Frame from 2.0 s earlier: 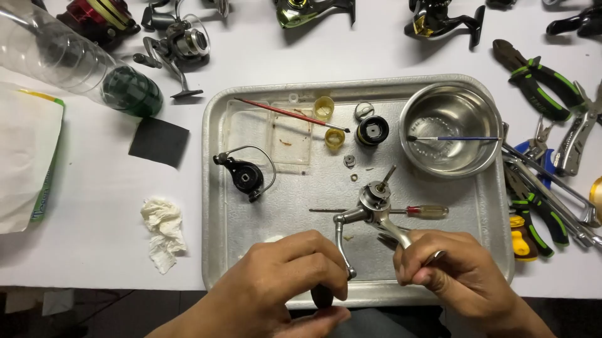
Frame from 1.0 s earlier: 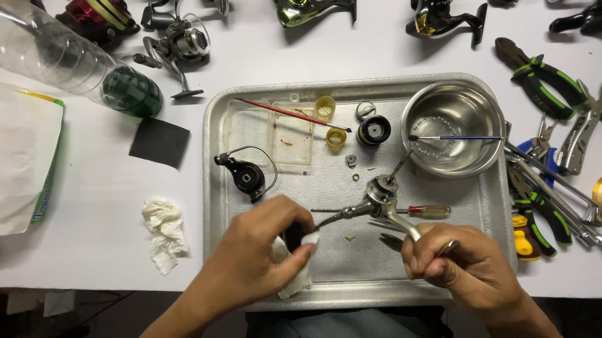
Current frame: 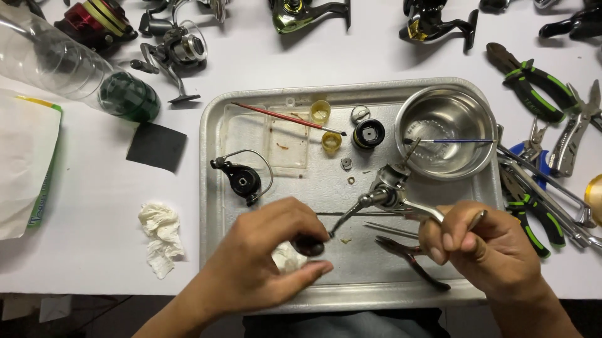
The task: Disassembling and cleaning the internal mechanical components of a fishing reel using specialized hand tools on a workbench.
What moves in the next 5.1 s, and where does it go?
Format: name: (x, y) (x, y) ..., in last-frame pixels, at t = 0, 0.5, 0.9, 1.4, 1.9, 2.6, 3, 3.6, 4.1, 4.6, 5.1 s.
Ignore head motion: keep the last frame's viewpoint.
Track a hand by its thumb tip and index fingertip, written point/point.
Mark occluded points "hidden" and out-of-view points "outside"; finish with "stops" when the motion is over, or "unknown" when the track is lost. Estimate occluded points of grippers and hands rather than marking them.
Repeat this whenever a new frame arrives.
silver fishing reel body: (389, 190) (375, 202) (385, 175) (378, 187) (379, 192) (379, 173) (369, 181) (362, 181) stops
reel crank handle with black knob: (342, 219) (324, 201) (344, 205) (319, 189) (342, 198) (345, 179) (345, 182) (273, 160) (270, 158) (267, 166) (272, 169)
left hand: (332, 263)/(325, 243) (301, 187)/(301, 176) (345, 251)/(347, 237) (297, 177)/(315, 157) (348, 205)/(344, 193) (366, 187)/(357, 175) (355, 191)/(344, 183) (369, 226)/(336, 188) (364, 214)/(340, 169) (367, 214)/(336, 185) (368, 221)/(341, 186)
right hand: (465, 243)/(450, 248) (431, 259)/(425, 269) (419, 241)/(415, 247) (423, 249)/(415, 258) (432, 211)/(410, 208) (404, 165)/(398, 180) (385, 168)/(388, 198) (379, 182)/(374, 193) (373, 183)/(370, 195) (372, 179)/(376, 199) (375, 186)/(375, 198)

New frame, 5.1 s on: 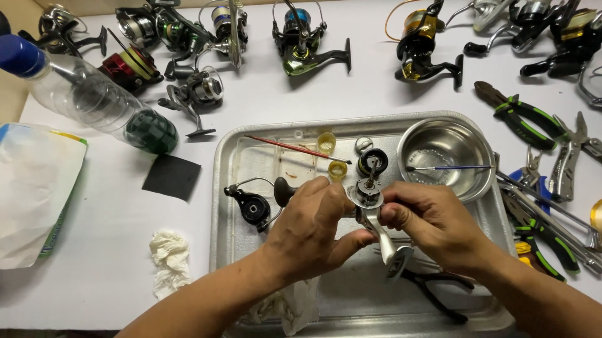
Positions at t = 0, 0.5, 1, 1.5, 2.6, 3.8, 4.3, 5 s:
silver fishing reel body: (368, 206) (368, 206) (369, 208) (371, 221) (370, 208) (369, 204) (359, 193) (320, 189)
reel crank handle with black knob: (284, 192) (282, 194) (285, 203) (290, 211) (290, 192) (291, 191) (286, 187) (233, 191)
left hand: (377, 241)/(349, 208) (374, 237)/(350, 215) (379, 243)/(353, 217) (372, 250)/(347, 221) (375, 244)/(349, 211) (373, 238)/(346, 205) (357, 220)/(336, 195) (303, 194)/(301, 177)
right hand: (381, 209)/(381, 222) (385, 199)/(385, 228) (385, 202)/(359, 216) (394, 228)/(397, 240) (390, 211)/(393, 210) (391, 212)/(400, 186) (387, 209)/(393, 206) (385, 251)/(384, 249)

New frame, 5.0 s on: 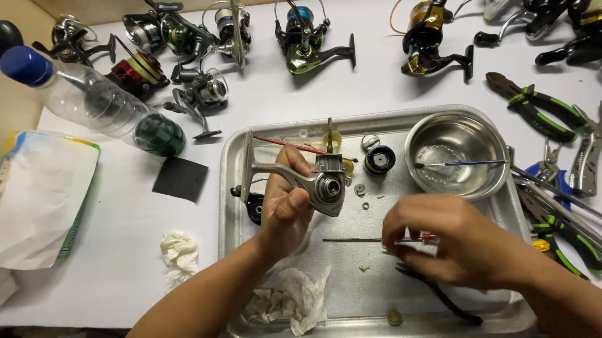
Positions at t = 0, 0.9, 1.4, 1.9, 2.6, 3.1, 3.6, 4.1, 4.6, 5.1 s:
silver fishing reel body: (325, 188) (327, 186) (329, 188) (303, 182) (257, 164) (274, 178) (365, 212) (398, 192) (422, 188) (434, 185)
reel crank handle with black knob: (237, 192) hidden hidden (226, 206) hidden hidden (273, 200) (344, 195) (356, 187) (364, 183)
small round reel side cap: (395, 317) (383, 245) (383, 231) (368, 227) (297, 236) (256, 242) stops
left hand: (306, 194)/(305, 175) (312, 190)/(307, 173) (312, 191)/(307, 175) (276, 187)/(278, 174) (232, 162)/(237, 151) (261, 183)/(257, 172) (368, 234)/(345, 207) (309, 199)/(328, 192) (327, 175)/(343, 176) (345, 167)/(346, 176)
right hand: (393, 249)/(392, 247) (386, 255)/(378, 248) (389, 237)/(379, 230) (369, 237)/(366, 226) (257, 241)/(258, 243) (253, 291)/(271, 280) (418, 245)/(398, 267) (467, 193)/(456, 232) (491, 204)/(470, 243) (507, 206)/(483, 244)

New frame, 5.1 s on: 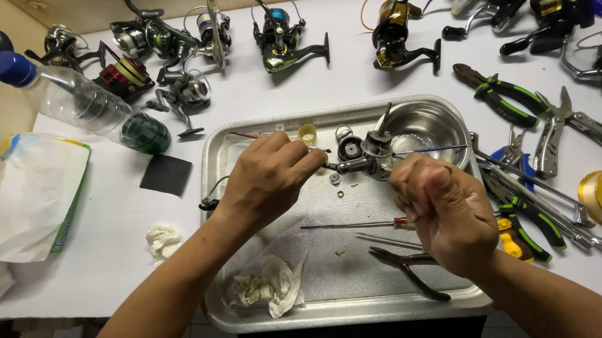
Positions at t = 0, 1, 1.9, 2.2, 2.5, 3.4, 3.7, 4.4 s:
silver fishing reel body: (378, 160) (374, 161) (355, 179) (370, 164) (365, 162) (363, 165) (367, 156) (361, 160)
reel crank handle with black knob: (328, 166) (338, 188) (311, 191) (326, 199) (321, 194) (308, 184) (329, 198) (314, 189)
left hand: (310, 152)/(312, 160) (341, 224)/(330, 211) (299, 188)/(286, 181) (317, 221)/(308, 210) (316, 215)/(300, 196) (290, 178)/(280, 156) (337, 246)/(325, 233) (325, 187)/(322, 196)
right hand: (437, 173)/(424, 212) (431, 161)/(419, 199) (408, 185)/(403, 222) (437, 172)/(424, 211) (422, 178)/(413, 211) (429, 194)/(415, 224) (435, 187)/(412, 217) (415, 207)/(399, 231)

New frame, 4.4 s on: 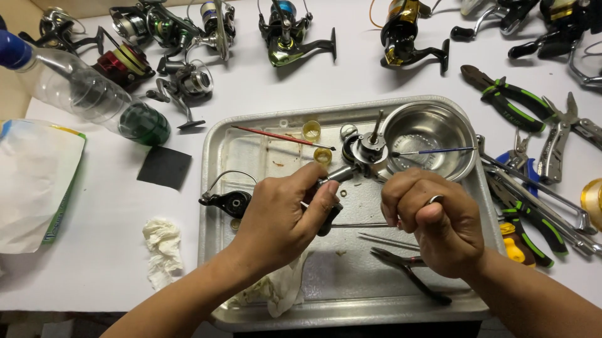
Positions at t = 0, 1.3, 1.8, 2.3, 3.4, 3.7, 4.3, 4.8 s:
silver fishing reel body: (372, 158) (360, 168) (361, 172) (361, 184) (338, 201) stops
reel crank handle with black knob: (320, 186) (269, 242) (274, 239) (250, 234) stops
left hand: (332, 185)/(328, 193) (237, 247)/(255, 241) (242, 233)/(258, 234) (340, 190)/(363, 152) (313, 200)/(319, 178) (312, 204)/(316, 179) (309, 194)/(320, 177) (312, 195)/(322, 178)
right hand: (429, 208)/(407, 232) (437, 161)/(425, 201) (439, 157)/(433, 196) (450, 144)/(454, 186) (395, 151)/(371, 158) (403, 156)/(379, 162) (399, 154)/(378, 161) (397, 151)/(373, 158)

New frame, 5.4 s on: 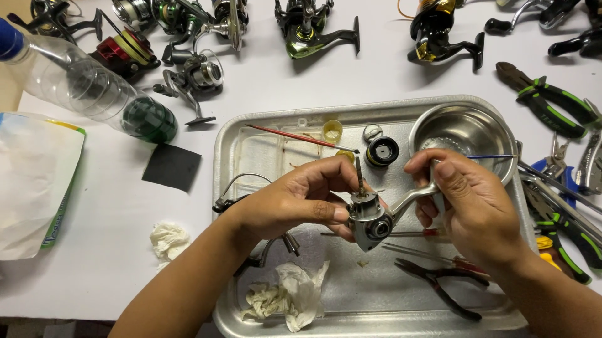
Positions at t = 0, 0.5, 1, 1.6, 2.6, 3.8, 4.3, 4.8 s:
silver fishing reel body: (372, 224) (372, 224) (369, 223) (364, 216) (288, 158) (295, 174) (292, 176) (287, 175)
long screwdriver with clear yellowish and red handle: (397, 234) (397, 234) (397, 234) (397, 234) (396, 236) (474, 226) (456, 232) (413, 246)
left hand: (346, 215)/(354, 195) (346, 216)/(352, 196) (343, 215)/(348, 191) (356, 212)/(385, 196) (248, 121)/(296, 138) (276, 138)/(320, 139) (275, 138)/(323, 124) (275, 141)/(310, 124)
right hand: (439, 164)/(410, 170) (439, 165)/(410, 171) (438, 166)/(411, 172) (446, 173)/(413, 170) (460, 251)/(452, 235) (540, 258)/(529, 244) (522, 266)/(513, 247) (465, 274)/(457, 265)

